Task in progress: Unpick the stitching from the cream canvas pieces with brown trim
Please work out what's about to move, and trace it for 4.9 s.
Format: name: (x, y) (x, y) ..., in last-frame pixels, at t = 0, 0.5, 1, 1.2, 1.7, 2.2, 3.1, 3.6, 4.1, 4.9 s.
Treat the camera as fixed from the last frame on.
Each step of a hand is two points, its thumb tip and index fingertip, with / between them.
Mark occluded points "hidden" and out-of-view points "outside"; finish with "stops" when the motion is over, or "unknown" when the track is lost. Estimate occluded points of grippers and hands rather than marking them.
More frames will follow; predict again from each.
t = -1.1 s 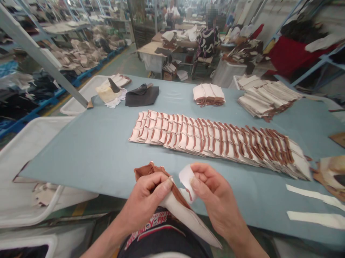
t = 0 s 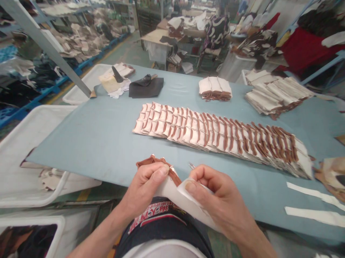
cream canvas pouch with brown lining: (170, 190) (165, 186) (162, 182) (164, 182) (166, 178) (169, 178) (183, 190) (179, 191) (168, 178) (184, 202)
white tape strip: (189, 190) (184, 180) (183, 175) (183, 176) (185, 175) (184, 175) (190, 188) (188, 182) (181, 197) (183, 213)
left hand: (169, 167)/(169, 188) (156, 157)/(173, 184) (158, 158)/(173, 178) (164, 161)/(172, 178) (173, 170)/(174, 178) (173, 170)/(175, 179) (174, 166)/(172, 173) (179, 164)/(172, 175) (173, 155)/(168, 165) (177, 163)/(169, 180)
right hand: (181, 179)/(186, 190) (176, 173)/(180, 184) (176, 170)/(180, 178) (176, 169)/(179, 175) (176, 168)/(181, 177) (178, 165)/(182, 176) (185, 161)/(186, 179) (186, 180)/(194, 195) (193, 213)/(196, 220) (161, 186)/(187, 173)

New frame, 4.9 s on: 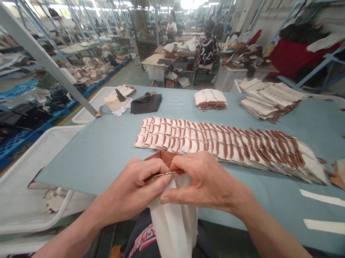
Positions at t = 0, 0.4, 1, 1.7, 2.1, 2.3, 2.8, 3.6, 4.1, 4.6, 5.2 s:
cream canvas pouch with brown lining: (175, 211) (185, 207) (184, 194) (186, 196) (177, 196) (176, 191) (172, 189) (190, 198) (190, 226) (182, 240) (173, 213)
white tape strip: (174, 222) (178, 210) (180, 205) (188, 200) (185, 201) (181, 206) (173, 213) (187, 247) outside (180, 257) (135, 218)
left hand: (168, 174)/(162, 191) (172, 172)/(172, 178) (167, 176)/(178, 179) (175, 177)/(179, 173) (173, 165)/(170, 186) (173, 177)/(165, 185) (176, 188)/(164, 189) (190, 211)/(167, 224) (213, 234)/(165, 230) (192, 215)/(153, 215) (156, 163)/(149, 172)
right hand: (154, 197)/(179, 183) (174, 157)/(187, 182) (175, 163)/(184, 178) (181, 164)/(187, 181) (181, 172)/(192, 186) (182, 176)/(187, 188) (178, 181)/(178, 192) (195, 208)/(201, 216) (195, 216)/(201, 215) (185, 202)/(194, 196) (199, 189)/(207, 199)

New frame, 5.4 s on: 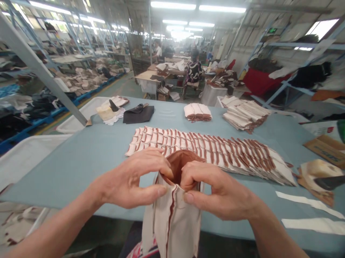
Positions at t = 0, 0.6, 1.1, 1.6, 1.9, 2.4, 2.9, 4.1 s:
cream canvas pouch with brown lining: (171, 211) (169, 220) (164, 231) (160, 221) (162, 224) (163, 222) (160, 218) (162, 191)
left hand: (164, 184)/(169, 185) (172, 184)/(169, 196) (169, 185)/(159, 205) (166, 189)/(151, 204) (174, 185)/(153, 201) (173, 195)/(166, 206) (165, 183)/(155, 194) (162, 176)/(156, 189)
right hand: (184, 194)/(192, 202) (185, 191)/(185, 191) (167, 197)/(179, 198) (174, 194)/(174, 196) (173, 194)/(180, 197) (172, 191)/(178, 197) (169, 180)/(171, 186) (163, 182)/(165, 189)

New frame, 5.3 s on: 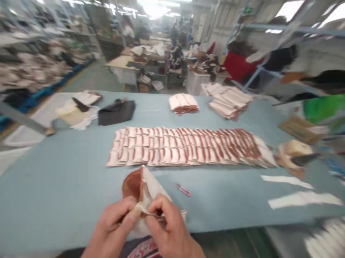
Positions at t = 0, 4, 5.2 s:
cream canvas pouch with brown lining: (148, 197) hidden (79, 210)
cream-white layered tape strip: (287, 181) (256, 171) (156, 205)
left hand: (137, 210)/(133, 229) (214, 183)/(206, 188) (155, 177)/(164, 175)
right hand: (145, 218)/(146, 220) (245, 184)/(244, 182) (157, 218)/(156, 203)

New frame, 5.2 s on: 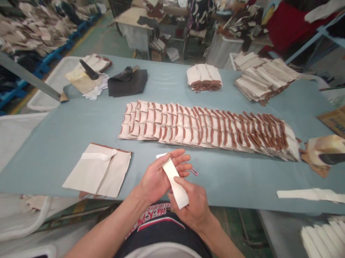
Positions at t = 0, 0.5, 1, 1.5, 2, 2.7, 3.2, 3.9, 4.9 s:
cream-white layered tape strip: (175, 182) (182, 173) (180, 169) (194, 172) (194, 182) (193, 183) (206, 178) (200, 176) (200, 176)
white tape strip: hidden hidden hidden hidden hidden (221, 181) (257, 156) (309, 146) (196, 170)
left hand: (173, 154)/(182, 153) (178, 149)/(188, 146) (183, 146)/(194, 146) (207, 156)/(211, 158) (212, 164)/(213, 173) (209, 178)/(213, 200) (214, 190)/(209, 209) (192, 176)/(184, 176) (210, 174)/(216, 183)
right hand: (173, 191)/(173, 178) (200, 187)/(196, 184) (202, 182)/(197, 190) (209, 184)/(212, 193) (205, 190)/(208, 198) (231, 176)/(232, 182) (281, 136)/(284, 140) (317, 140)/(324, 144) (219, 182)/(213, 183)

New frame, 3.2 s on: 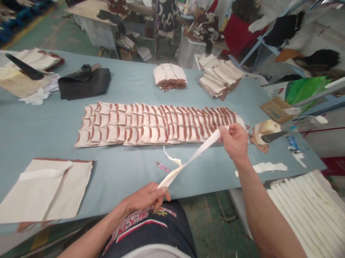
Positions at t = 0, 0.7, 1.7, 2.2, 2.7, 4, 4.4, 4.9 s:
cream canvas pouch with brown lining: (46, 191) (46, 191) (46, 191) (46, 191) (46, 191) (46, 196) (50, 195) (57, 198)
white tape strip: (204, 147) (240, 132) (146, 171) (113, 197) (71, 199) (93, 211) (108, 206) (104, 203)
left hand: (169, 187)/(170, 205) (157, 176)/(152, 178) (155, 172)/(166, 179) (127, 196)/(138, 208) (71, 213)/(81, 230) (86, 183)/(88, 176) (82, 176)/(84, 169) (87, 175)/(89, 170)
right hand: (220, 127)/(224, 130) (243, 127)/(248, 130) (174, 178)/(172, 179) (119, 180)/(124, 172) (51, 199)/(61, 209) (88, 205)/(97, 215) (103, 202)/(109, 212) (99, 198)/(106, 207)

